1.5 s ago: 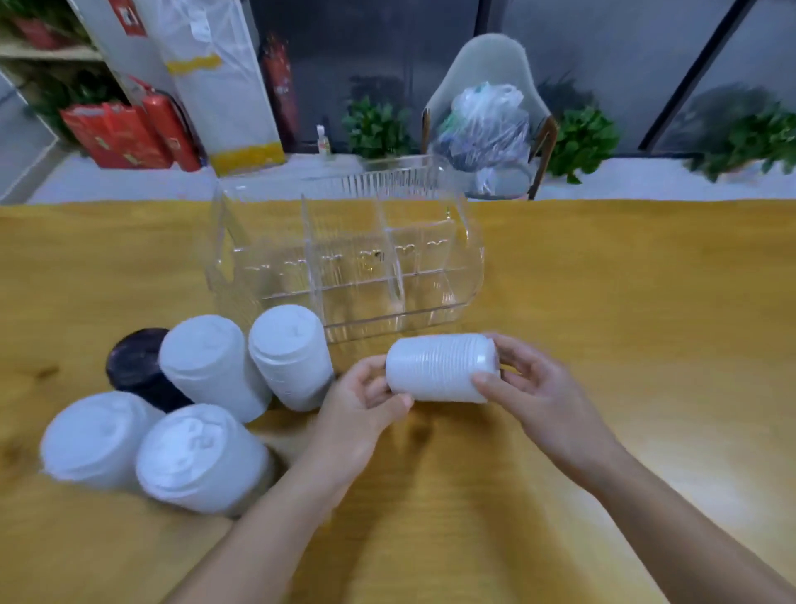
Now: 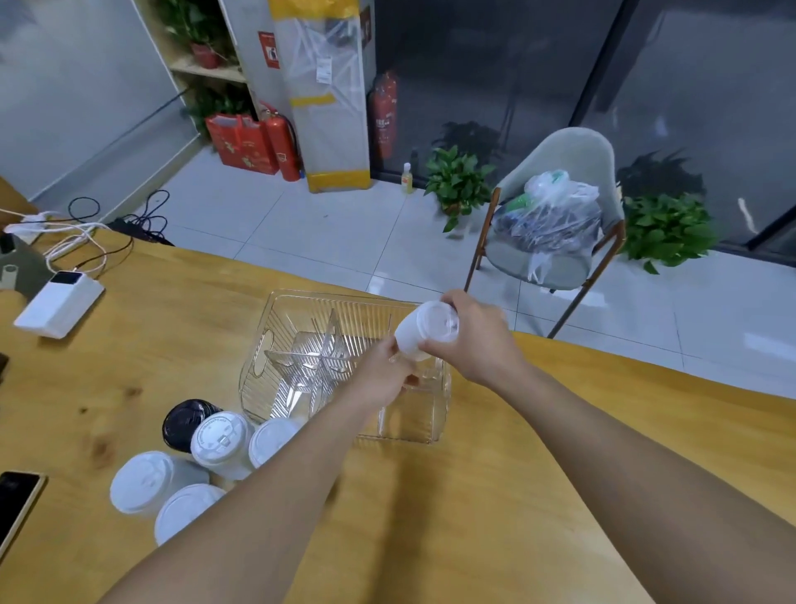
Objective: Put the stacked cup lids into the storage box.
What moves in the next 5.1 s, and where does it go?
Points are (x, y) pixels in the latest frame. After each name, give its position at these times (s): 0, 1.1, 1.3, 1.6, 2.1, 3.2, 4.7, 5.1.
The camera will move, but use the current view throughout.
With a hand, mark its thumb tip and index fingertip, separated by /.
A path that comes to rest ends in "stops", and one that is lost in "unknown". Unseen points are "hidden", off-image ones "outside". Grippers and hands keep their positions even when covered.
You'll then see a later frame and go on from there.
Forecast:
stack of white cup lids: (425, 330) (417, 344) (419, 345) (430, 342) stops
stack of white cup lids: (274, 441) (274, 441) (274, 441) (274, 441) (283, 450) (354, 417) (363, 337) (362, 338)
left hand: (412, 362)/(420, 340) (422, 376)/(418, 363) (393, 366)/(384, 339) (298, 487)/(302, 477) (291, 517)/(274, 490) (297, 476)/(300, 427) (363, 369)/(357, 347) (346, 361)/(331, 323)
right hand: (420, 341)/(441, 304) (402, 355)/(432, 339) (408, 353)/(431, 328) (335, 424)/(357, 379) (255, 494)/(265, 413) (329, 458)/(345, 393) (342, 345)/(356, 309) (334, 352)/(353, 306)

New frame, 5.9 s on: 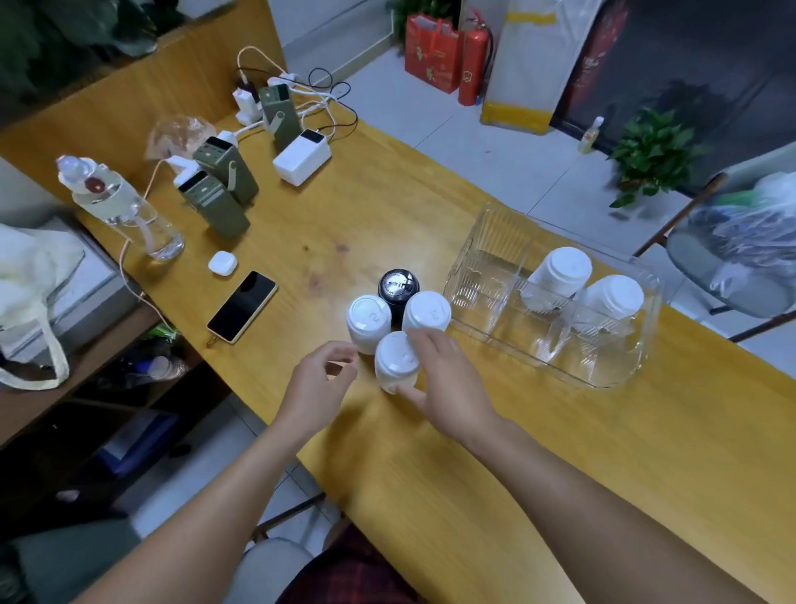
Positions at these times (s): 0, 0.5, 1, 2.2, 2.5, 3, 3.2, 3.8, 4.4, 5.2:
stack of white cup lids: (397, 361) (413, 380) (467, 356) (508, 232) (503, 238) (495, 247) (496, 248) (496, 255) stops
stack of white cup lids: (427, 316) (427, 316) (427, 316) (427, 316) (427, 316) (427, 316) (427, 316) (427, 317) (449, 355) (500, 361)
left hand: (356, 361)/(362, 351) (381, 398)/(387, 370) (418, 373)/(435, 346) (509, 253)/(517, 252) (494, 267)/(505, 269) (487, 261)/(500, 249) (490, 258)/(499, 238) (405, 299)/(424, 282) (409, 347)/(431, 324) (454, 356)/(483, 342)
right hand: (392, 387)/(409, 335) (410, 410)/(430, 360) (463, 385)/(496, 329) (509, 233)/(538, 205) (493, 237)/(525, 212) (489, 260)/(513, 231) (484, 255)/(514, 232) (414, 324)/(438, 278) (452, 375)/(477, 334) (511, 380)/(544, 345)

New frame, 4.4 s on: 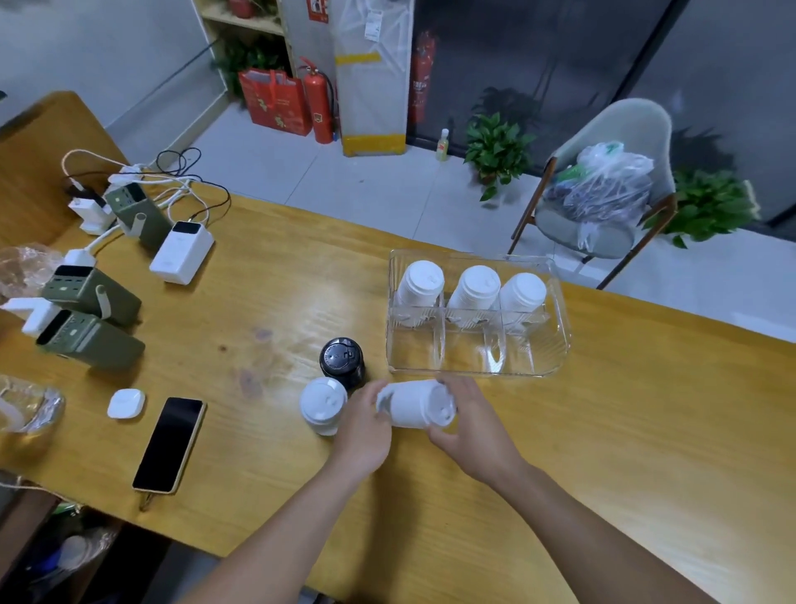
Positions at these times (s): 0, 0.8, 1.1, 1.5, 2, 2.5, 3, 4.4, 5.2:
stack of white cup lids: (415, 405) (456, 396) (519, 370) (543, 344) (525, 338) (512, 344) (519, 347) (536, 344) (536, 344)
stack of white cup lids: (323, 406) (323, 406) (323, 406) (323, 406) (323, 406) (323, 406) (323, 406) (350, 422) (476, 378)
left hand: (376, 414)/(388, 383) (421, 406)/(442, 382) (484, 384)/(505, 363) (533, 376)/(541, 342) (562, 353)/(541, 335) (550, 359)/(529, 339) (520, 400)/(492, 353) (318, 458)/(320, 431) (445, 411)/(447, 378)
right hand: (429, 426)/(436, 378) (483, 412)/(497, 366) (557, 382)/(573, 336) (577, 347)/(586, 302) (557, 343)/(561, 299) (542, 356)/(547, 318) (530, 359)/(535, 320) (345, 439)/(355, 393) (476, 398)/(505, 345)

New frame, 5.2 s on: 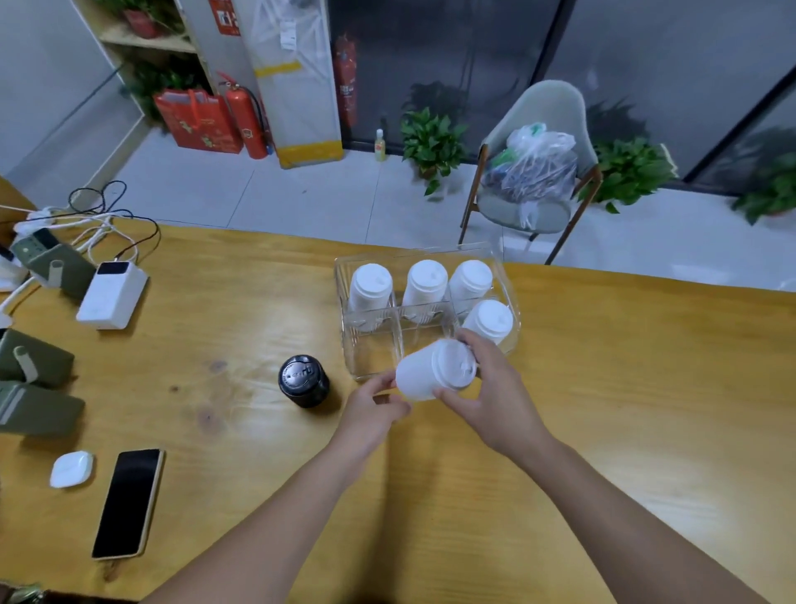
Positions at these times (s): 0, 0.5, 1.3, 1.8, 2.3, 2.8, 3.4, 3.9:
stack of white cup lids: (435, 370) (451, 320) (437, 327) (428, 331) (415, 334) stops
stack of black cup lids: (303, 380) (303, 380) (303, 380) (303, 380) (303, 378) (312, 390) (365, 396) (387, 346)
left hand: (411, 409)/(408, 375) (446, 380)/(434, 340) (452, 357)/(440, 337) (408, 384)/(396, 359) (300, 416)/(289, 405) (308, 410)/(297, 386) (340, 422)/(333, 392) (376, 381)/(372, 349)
right hand: (436, 390)/(456, 334) (450, 336)/(456, 289) (431, 344)/(438, 307) (409, 353)/(416, 310) (297, 400)/(296, 348) (304, 408)/(303, 359) (358, 420)/(369, 365) (386, 364)/(390, 315)

